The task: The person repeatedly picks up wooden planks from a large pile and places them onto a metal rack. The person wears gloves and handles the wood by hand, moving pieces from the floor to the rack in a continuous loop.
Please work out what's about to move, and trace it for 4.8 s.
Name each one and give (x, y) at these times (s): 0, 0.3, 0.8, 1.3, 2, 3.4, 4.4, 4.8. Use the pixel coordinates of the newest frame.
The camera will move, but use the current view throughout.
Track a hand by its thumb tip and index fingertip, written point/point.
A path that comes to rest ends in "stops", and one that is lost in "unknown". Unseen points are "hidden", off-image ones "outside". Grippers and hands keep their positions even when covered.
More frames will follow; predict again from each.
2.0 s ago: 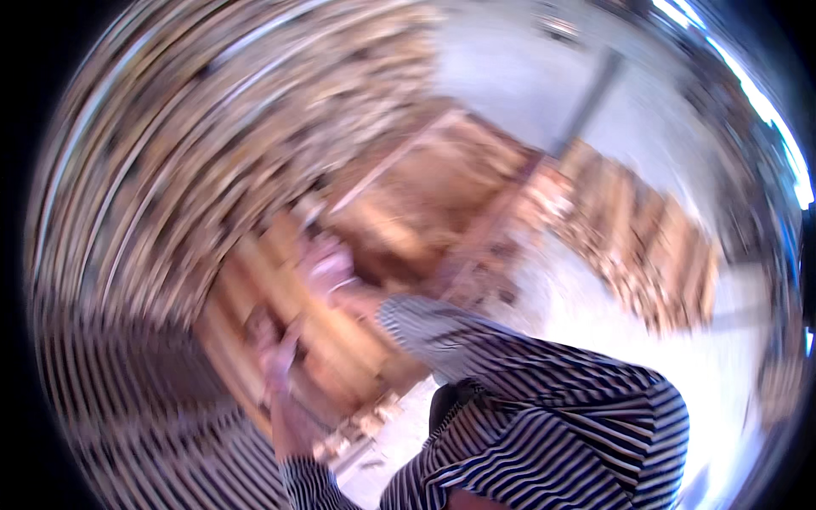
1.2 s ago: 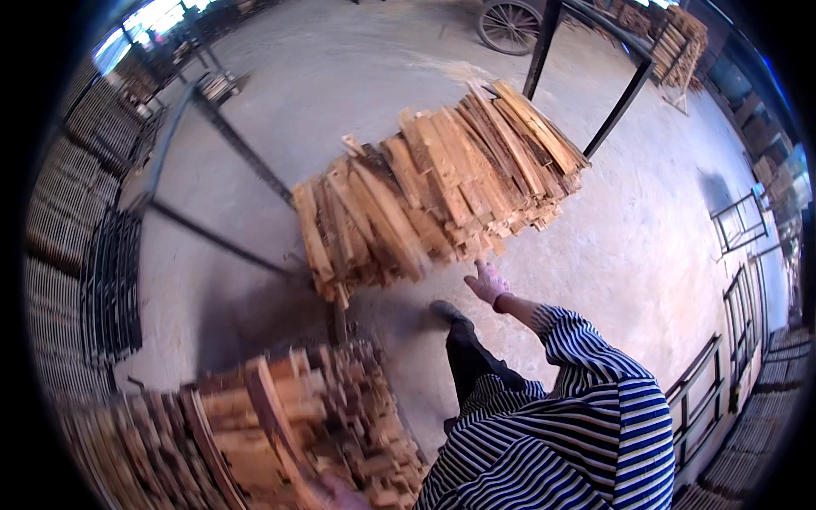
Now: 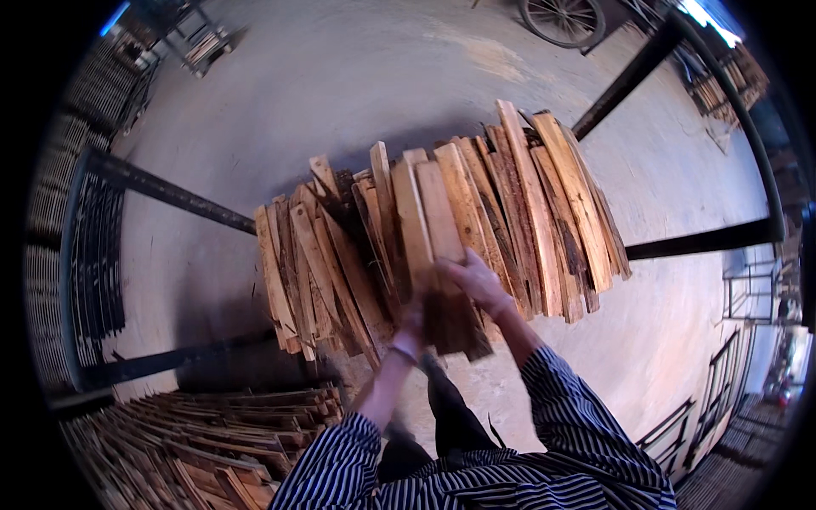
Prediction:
bundle of short and long wooden planks: (436, 249) (453, 287) (438, 302) (252, 507) outside outside outside outside
left hand: (420, 287)/(442, 286) (448, 315)/(458, 312) (460, 378)/(449, 348) outside outside outside outside outside
right hand: (439, 269)/(456, 257) (483, 304)/(467, 302) (468, 355)/(449, 305) outside outside/(209, 509) outside outside outside

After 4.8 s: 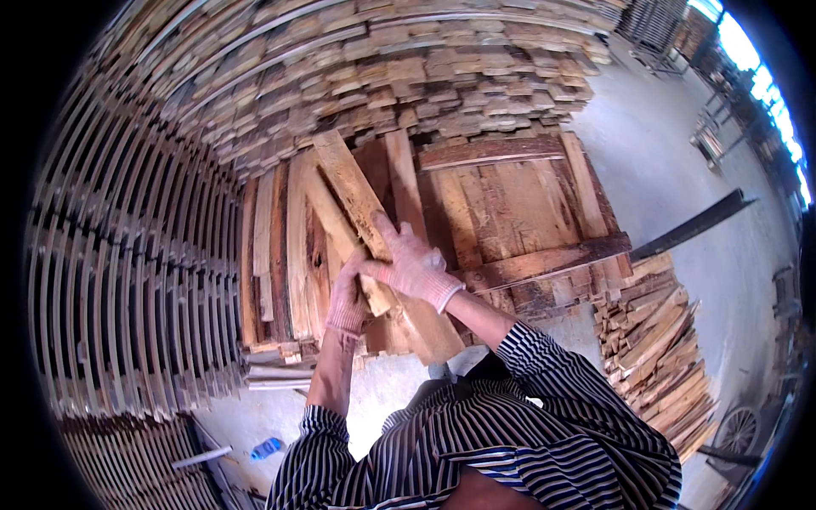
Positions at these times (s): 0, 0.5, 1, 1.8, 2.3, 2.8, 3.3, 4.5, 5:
bundle of short and long wooden planks: (376, 249) (385, 248) (427, 238) (423, 235) (450, 223) stops
long pale plank: hidden hidden hidden hidden hidden (656, 336) (667, 355) (671, 343) (671, 343)
bundle of thin wooden planks: hidden hidden hidden hidden hidden (667, 311) (662, 329) (697, 327) (651, 260)
left hand: (357, 249)/(367, 242) (359, 239)/(384, 236) (396, 215)/(412, 201) (416, 218)/(402, 191) (419, 223)/(413, 197) (605, 338)/(607, 328) (629, 344)/(617, 344) (645, 383)/(638, 355) (659, 250)/(640, 249)
right hand: (364, 266)/(386, 224) (438, 220)/(444, 196) (421, 254)/(447, 204) (430, 218)/(446, 185) (525, 302)/(531, 279) (624, 344)/(644, 361) (664, 382)/(653, 369) (657, 346)/(665, 345) (642, 297)/(656, 272)

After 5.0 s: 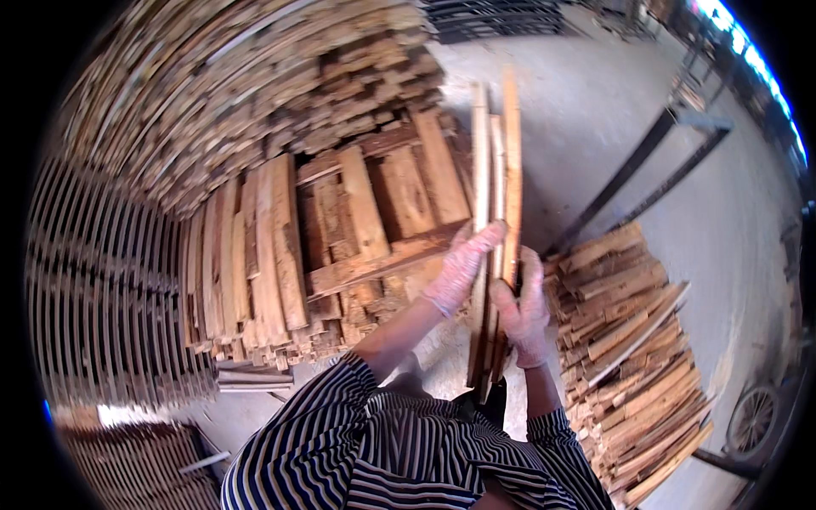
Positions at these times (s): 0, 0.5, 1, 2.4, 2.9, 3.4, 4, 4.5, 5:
short tan board: (440, 166) (440, 166) (440, 166) (440, 140) (346, 268) hidden hidden hidden hidden
short pale board: (363, 204) (363, 204) (329, 194) hidden hidden hidden hidden hidden hidden
long pale plank: (641, 335) (641, 335) (641, 335) (641, 335) (641, 335) (641, 335) (641, 335) (645, 327) (673, 374)
bundle of thin wooden planks: (495, 236) (248, 287) (246, 280) (270, 256) (285, 253) (332, 230) (344, 228) hidden hidden
left hand: (499, 220)/(501, 225) (226, 243)/(248, 245) (229, 250)/(253, 251) (241, 218)/(283, 216) (257, 217)/(293, 218) (335, 217)/(326, 191) (333, 218)/(327, 197) (567, 331)/(559, 300) (580, 295)/(583, 276)
right hand: (496, 286)/(526, 250) (304, 239)/(312, 221) (325, 221)/(345, 193) (440, 168)/(450, 140) (317, 240)/(334, 219) (348, 224)/(352, 212) (496, 304)/(515, 288) (608, 362)/(609, 368) (630, 386)/(648, 379)

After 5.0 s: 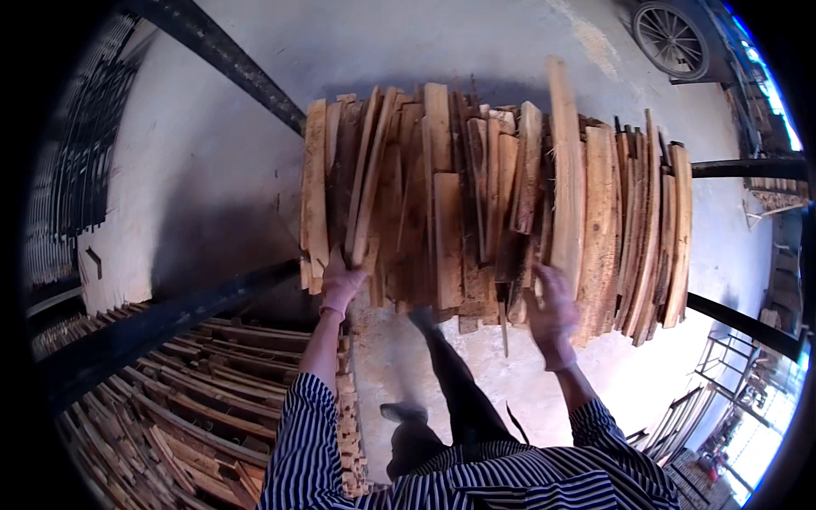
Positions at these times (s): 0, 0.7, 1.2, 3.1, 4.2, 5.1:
long pale plank: (566, 185) (541, 189) stops
pair of narrow wooden slats: (367, 178) (417, 247) (420, 245) outside outside outside
wide yellowish planks with bark: (315, 185) (308, 188) (310, 201) outside outside outside
left hand: (364, 264)/(342, 242) (328, 243)/(297, 233) (326, 232)/(303, 229) outside outside outside
right hand: (530, 293)/(541, 263) (435, 280)/(433, 273) (436, 293)/(436, 276) outside outside outside/(225, 508)

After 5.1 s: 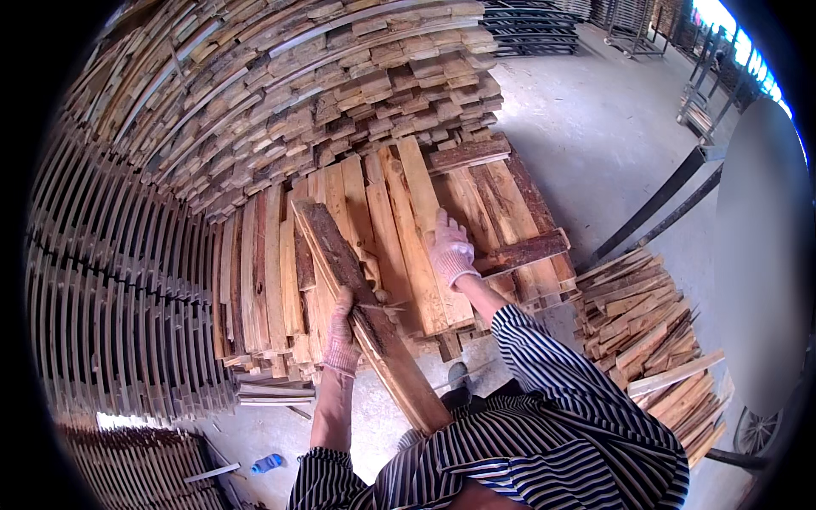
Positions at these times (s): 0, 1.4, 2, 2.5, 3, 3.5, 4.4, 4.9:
wide yellowish planks with bark: (370, 316) (468, 225) (446, 222) stops
bundle of mixed-length wooden boards: hidden hidden (688, 327) (671, 331) (655, 331) (675, 315) (589, 247) (451, 293)
left hand: (342, 288)/(370, 282) (428, 221)/(421, 204) (551, 257)/(547, 222) (611, 337)/(606, 334) (633, 354)/(617, 345) (628, 342)/(619, 329) (544, 216)/(523, 217) (394, 241)/(410, 244)
right hand: (427, 233)/(442, 213) (452, 230)/(460, 205) (544, 257)/(564, 238) (618, 348)/(639, 354) (584, 361)/(592, 364) (647, 325)/(637, 341) (549, 268)/(575, 223) (471, 235)/(482, 206)

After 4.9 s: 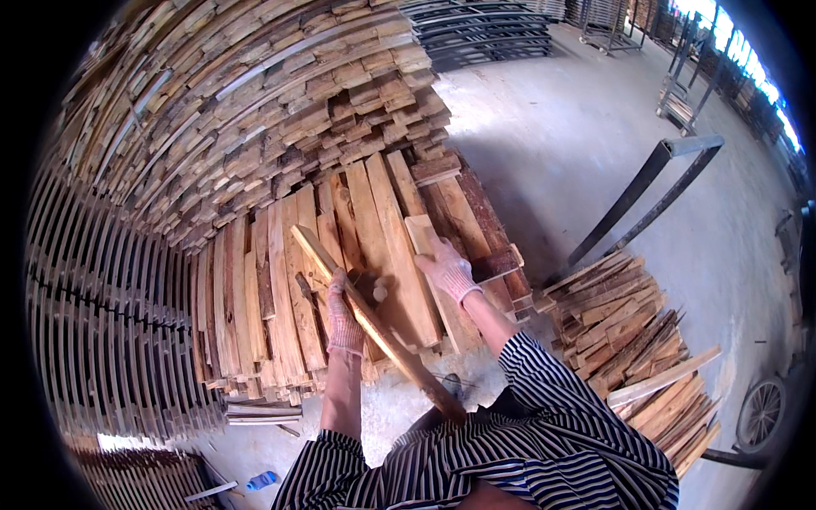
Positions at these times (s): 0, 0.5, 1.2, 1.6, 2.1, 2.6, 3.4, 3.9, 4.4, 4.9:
bundle of mixed-length wooden boards: (379, 325) (391, 318) (445, 226) (455, 239) hidden hidden (424, 234) stops
bundle of brown wooden planks: hidden hidden hidden (646, 310) (639, 313) (637, 310) (637, 324) (644, 294) (444, 258) (375, 267)
left hand: (337, 272)/(356, 272) (352, 253)/(380, 259) (418, 247)/(404, 221) (434, 211)/(422, 198) (581, 329)/(574, 317) (592, 331)/(585, 318) (603, 377)/(598, 365) (617, 354)/(606, 328) (444, 267)/(452, 264) (355, 271)/(386, 265)
right hand: (419, 259)/(431, 228) (416, 232)/(437, 204) (428, 209)/(437, 196) (443, 210)/(452, 190) (613, 326)/(629, 336) (595, 334)/(609, 336) (621, 349)/(608, 345) (599, 370)/(609, 351) (477, 254)/(494, 221) (407, 211)/(420, 193)

